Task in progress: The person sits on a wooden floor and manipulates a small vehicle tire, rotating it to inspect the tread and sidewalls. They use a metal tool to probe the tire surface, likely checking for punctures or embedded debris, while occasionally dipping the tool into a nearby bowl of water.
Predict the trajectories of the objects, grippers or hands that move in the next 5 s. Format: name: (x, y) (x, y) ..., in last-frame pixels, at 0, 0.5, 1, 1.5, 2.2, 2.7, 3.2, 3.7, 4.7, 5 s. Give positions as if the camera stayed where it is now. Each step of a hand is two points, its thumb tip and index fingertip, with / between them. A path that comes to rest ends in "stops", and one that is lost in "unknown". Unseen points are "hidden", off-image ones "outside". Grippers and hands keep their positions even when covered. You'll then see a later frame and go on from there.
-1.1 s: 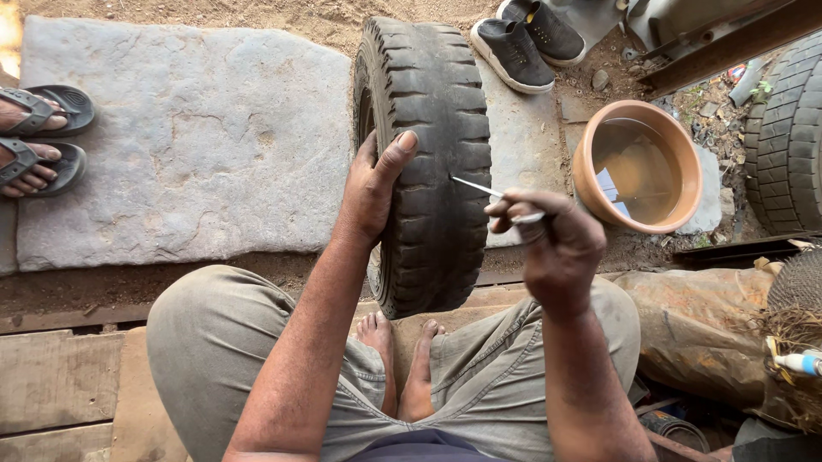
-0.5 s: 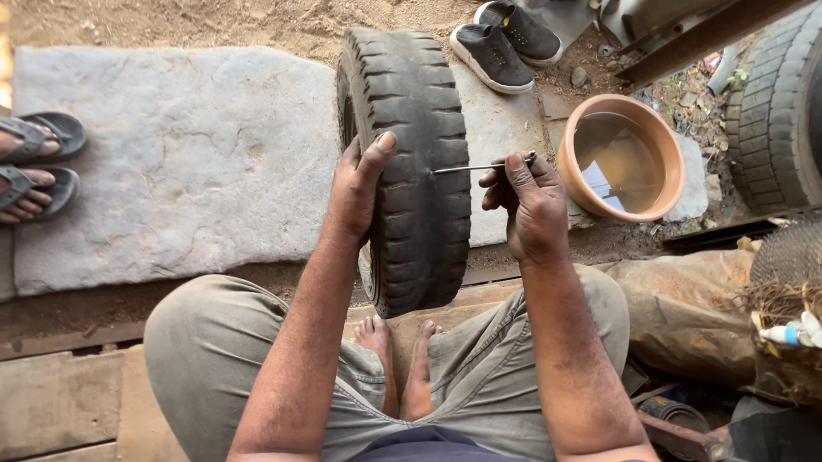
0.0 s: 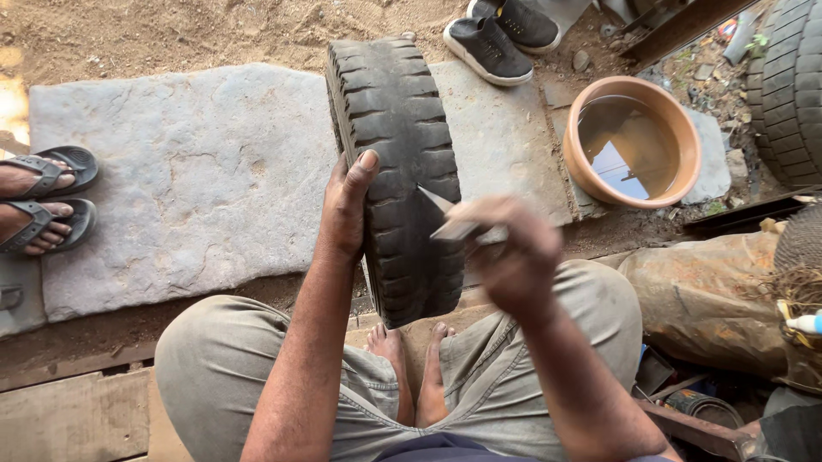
metal probe tool: (448, 210) (398, 241) (491, 173) (476, 193) (458, 215) (439, 222) (458, 206) (476, 178) (410, 238) (438, 211)
left hand: (367, 158)/(376, 143) (369, 162)/(376, 149) (376, 157)/(382, 140) (377, 159)/(384, 144) (372, 155)/(377, 141) (370, 152)/(380, 141) (382, 163)/(382, 145) (388, 167)/(388, 147) (379, 167)/(383, 150) (381, 167)/(383, 149)
right hand: (459, 228)/(455, 221) (382, 279)/(379, 264) (500, 160)/(499, 170) (497, 193)/(510, 195) (458, 225)/(474, 225) (428, 237)/(443, 237) (455, 212)/(465, 210) (500, 163)/(494, 172) (390, 280)/(382, 260) (436, 239)/(434, 223)

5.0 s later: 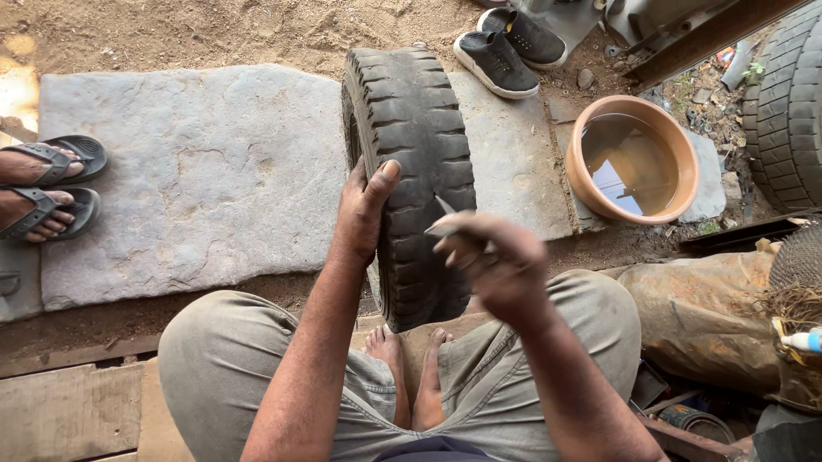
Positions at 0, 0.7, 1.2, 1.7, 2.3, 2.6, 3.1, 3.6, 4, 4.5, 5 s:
small black tire: (410, 186) (413, 186) (413, 182) (427, 194) (410, 185) (408, 186) (416, 183) (424, 207) (432, 222) (455, 250) (433, 241)
metal probe tool: (450, 214) (477, 188) (415, 248) (426, 325) (509, 234) (495, 243) (478, 243) (488, 254) (497, 280) (572, 314) (612, 332)
left hand: (392, 169)/(392, 151) (395, 166)/(392, 147) (394, 169)/(397, 148) (410, 194)/(392, 147) (392, 178)/(370, 137) (386, 175)/(372, 131) (396, 175)/(375, 134) (420, 176)/(361, 140) (444, 207)/(400, 156) (531, 298)/(472, 228) (425, 231)/(419, 169)
right hand: (447, 242)/(445, 226) (506, 187)/(491, 179) (397, 272)/(419, 259) (408, 402)/(439, 397) (570, 257)/(569, 277) (557, 254)/(559, 278) (526, 255)/(522, 278) (547, 252)/(505, 270) (559, 260)/(509, 273) (673, 303)/(606, 301) (606, 334)/(607, 333)

